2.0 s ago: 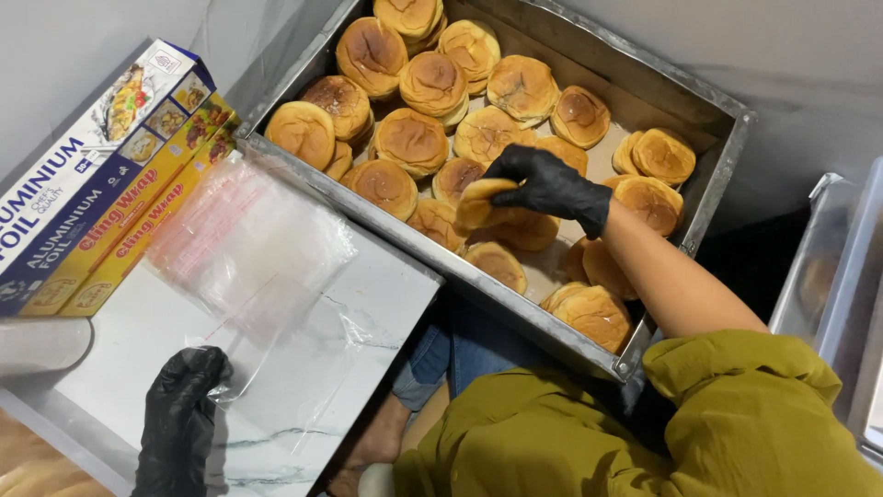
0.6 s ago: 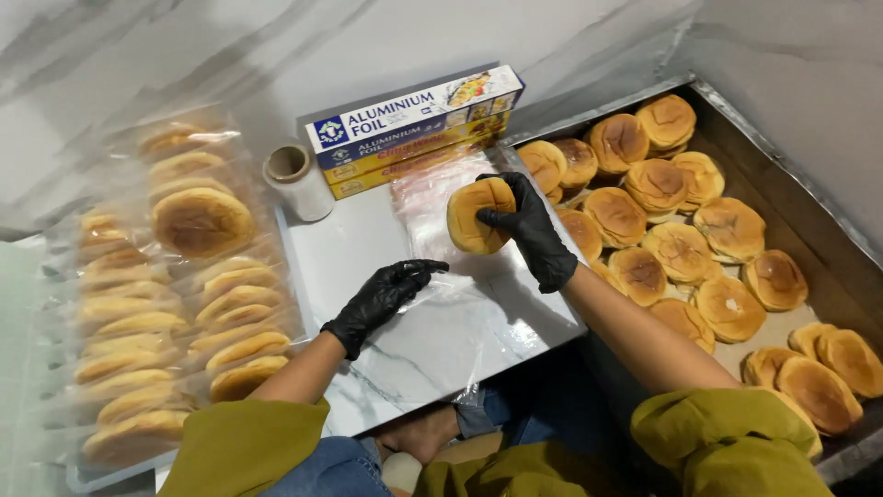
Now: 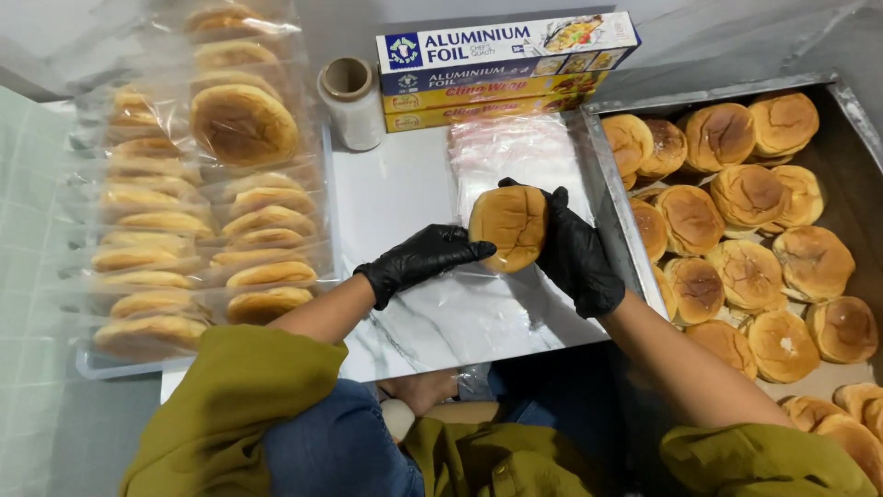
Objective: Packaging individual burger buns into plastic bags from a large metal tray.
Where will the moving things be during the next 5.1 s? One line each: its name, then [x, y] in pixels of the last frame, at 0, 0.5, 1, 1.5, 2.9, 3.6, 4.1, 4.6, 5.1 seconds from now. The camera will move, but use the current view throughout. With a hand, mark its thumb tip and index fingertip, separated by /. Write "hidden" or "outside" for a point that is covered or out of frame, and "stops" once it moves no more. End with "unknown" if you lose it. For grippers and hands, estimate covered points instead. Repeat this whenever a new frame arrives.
golden burger bun: [508, 228] [500, 223] [491, 214] [494, 212] [542, 187] [523, 194] [504, 201] [510, 218] [503, 240]
clear plastic bag: [476, 301] [480, 294] [469, 304] [478, 289] [482, 304] [487, 303] [487, 302] [490, 296] [490, 289]
left hand: [495, 250]/[483, 257] [488, 251]/[478, 254] [488, 254]/[467, 253] [474, 230]/[467, 240] [474, 253]/[477, 252] [472, 263]/[480, 268] [467, 247]/[476, 263] [454, 231]/[465, 246] [460, 220]/[457, 242]
right hand: [551, 180]/[516, 181] [534, 204]/[533, 167] [506, 217]/[513, 174] [499, 226]/[521, 172] [560, 174]/[560, 164] [530, 197]/[537, 159] [516, 213]/[517, 169] [508, 246]/[514, 193] [504, 235]/[499, 214]

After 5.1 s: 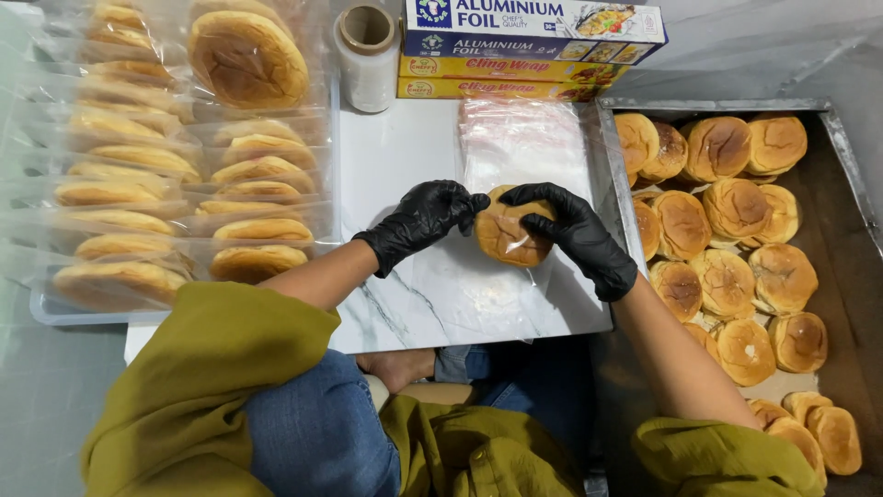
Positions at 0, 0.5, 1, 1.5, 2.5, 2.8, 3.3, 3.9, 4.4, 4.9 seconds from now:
golden burger bun: [515, 226] [520, 219] [506, 221] [501, 224] [496, 222] [495, 221] [497, 227] [495, 232] [494, 223] [493, 231]
clear plastic bag: [497, 275] [487, 267] [485, 259] [481, 256] [487, 246] [486, 241] [491, 244] [492, 244] [491, 237] [490, 235]
left hand: [474, 201]/[467, 224] [475, 190]/[475, 187] [483, 233]/[482, 218] [486, 221]/[484, 202] [483, 219]/[481, 195] [485, 218]/[484, 193] [486, 225]/[486, 206] [489, 226]/[492, 196] [487, 214]/[486, 190] [472, 176]/[481, 186]
right hand: [517, 221]/[514, 199] [529, 198]/[524, 169] [529, 205]/[518, 173] [508, 235]/[513, 174] [536, 189]/[538, 180] [514, 219]/[527, 173] [523, 208]/[532, 194] [523, 203]/[525, 191] [514, 223]/[523, 178] [508, 235]/[515, 200]

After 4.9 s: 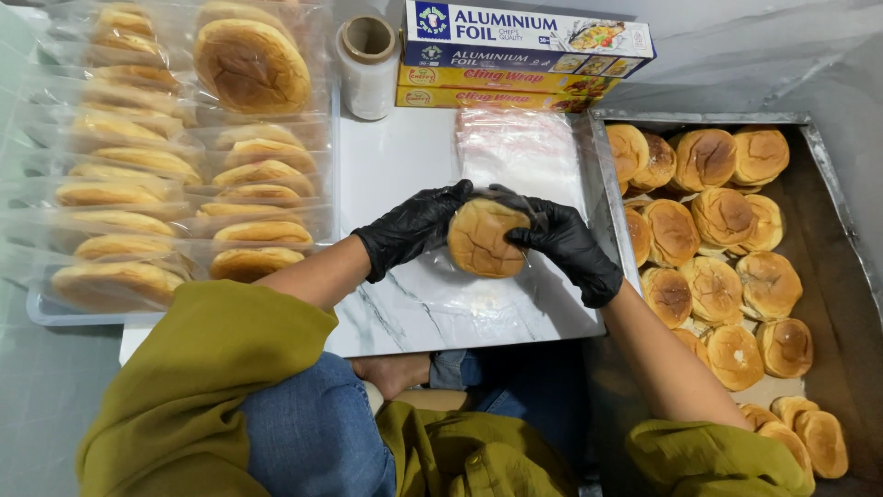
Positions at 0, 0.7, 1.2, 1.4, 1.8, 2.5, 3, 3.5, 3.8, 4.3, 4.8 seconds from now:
golden burger bun: [488, 237] [495, 232] [496, 230] [495, 236] [498, 232] [503, 250] [500, 253] [491, 257] [491, 258] [492, 235] [494, 218]
clear plastic bag: [486, 242] [492, 228] [491, 231] [491, 233] [494, 229] [502, 237] [498, 239] [491, 242] [491, 241] [496, 216] [497, 194]
left hand: [468, 183]/[477, 193] [483, 198]/[473, 168] [479, 241]/[482, 215] [480, 241]/[483, 212] [481, 239]/[483, 213] [482, 244]/[484, 221] [480, 224]/[483, 219] [470, 192]/[480, 211] [488, 259]/[488, 226] [483, 229]/[480, 210] [480, 209]/[478, 192]
right hand: [503, 241]/[510, 207] [505, 227]/[517, 192] [511, 215]/[524, 192] [517, 208]/[525, 196] [521, 193]/[525, 191] [527, 197]/[527, 196] [500, 238]/[507, 210] [505, 230]/[508, 223] [499, 223]/[502, 214] [567, 179]/[557, 171] [535, 200]/[534, 203]

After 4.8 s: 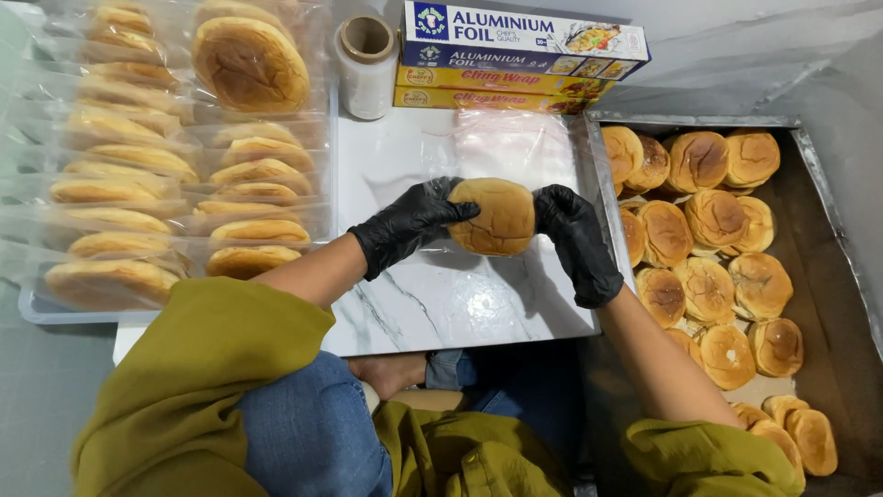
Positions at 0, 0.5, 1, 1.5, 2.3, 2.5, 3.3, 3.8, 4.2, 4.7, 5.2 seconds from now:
golden burger bun: [491, 217] [497, 212] [508, 206] [504, 201] [493, 204] [491, 203] [492, 204] [488, 203] [493, 212] [483, 206] [483, 206]
clear plastic bag: [494, 193] [500, 188] [504, 180] [506, 176] [500, 179] [500, 179] [496, 180] [494, 179] [501, 190] stops
left hand: [477, 208]/[475, 190] [477, 217]/[479, 198] [478, 216]/[485, 182] [477, 208]/[481, 174] [473, 208]/[476, 175] [475, 210]/[478, 174] [474, 211]/[476, 166] [474, 209]/[477, 163] [473, 220]/[477, 178] stops
right hand: [531, 199]/[531, 202] [539, 190]/[545, 189] [556, 191]/[575, 182] [551, 195]/[565, 188] [556, 186]/[562, 180] [538, 198]/[542, 202] [535, 195]/[541, 200] [541, 193]/[541, 196] [543, 190]/[550, 192] [557, 192]/[575, 174] [556, 184]/[575, 160]

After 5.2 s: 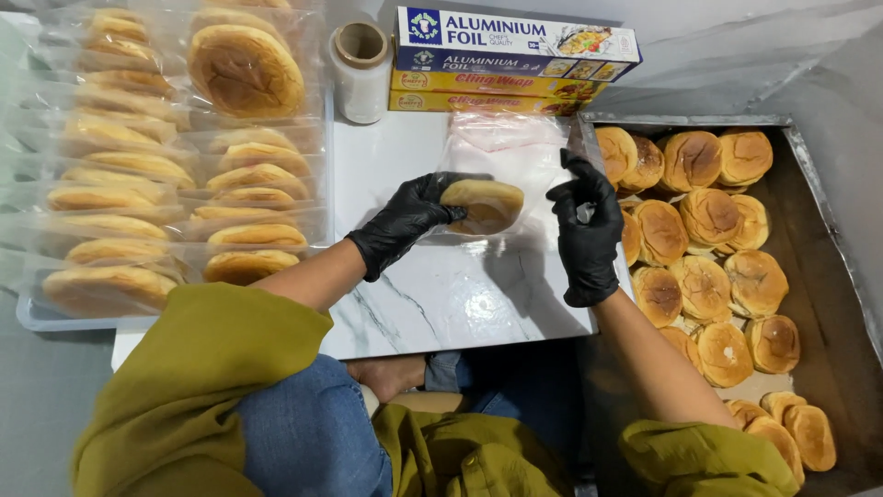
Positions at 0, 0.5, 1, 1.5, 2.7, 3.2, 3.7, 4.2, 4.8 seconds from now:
golden burger bun: [481, 207] [475, 202] [487, 206] [495, 201] [527, 203] [527, 200] [525, 204] [528, 203] [498, 196]
clear plastic bag: [493, 189] [491, 182] [495, 182] [499, 183] [522, 186] [522, 185] [521, 188] [523, 188] [500, 188]
left hand: [473, 216]/[470, 178] [467, 213]/[466, 175] [476, 212]/[473, 173] [481, 203]/[475, 162] [486, 196]/[478, 163] [464, 168]/[456, 163] [473, 177]/[462, 163] [503, 184]/[486, 156] [458, 180]/[458, 168]
right hand: [554, 184]/[572, 159] [570, 175]/[579, 164] [553, 182]/[557, 172] [548, 190]/[536, 162] [577, 177]/[563, 163] [571, 172]/[559, 162] [573, 172]/[564, 166] [575, 177]/[568, 170] [553, 172]/[559, 165]

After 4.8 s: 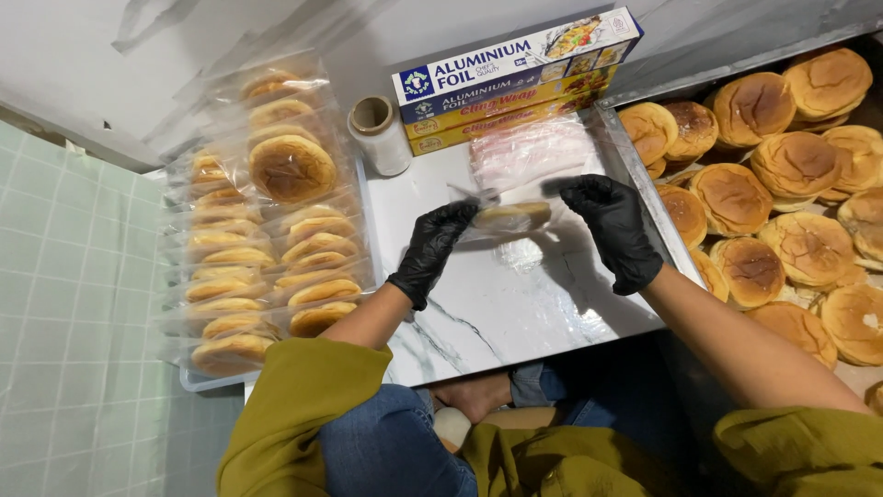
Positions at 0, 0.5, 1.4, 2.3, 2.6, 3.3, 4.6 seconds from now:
golden burger bun: [512, 220] [513, 226] [515, 226] [508, 237] [507, 233] [514, 237] [541, 220]
clear plastic bag: [512, 211] [512, 213] [513, 215] [508, 222] [507, 219] [513, 222] [539, 197]
left hand: [475, 213]/[474, 202] [469, 215]/[470, 203] [475, 202]/[479, 194] [472, 200]/[483, 193] [469, 201]/[481, 191] [470, 208]/[485, 196] [497, 239]/[492, 234]
right hand: [553, 186]/[560, 177] [545, 192]/[548, 186] [556, 183]/[560, 176] [542, 197]/[545, 191] [552, 190]/[549, 177] [550, 230]/[526, 208] [561, 219]/[543, 184]

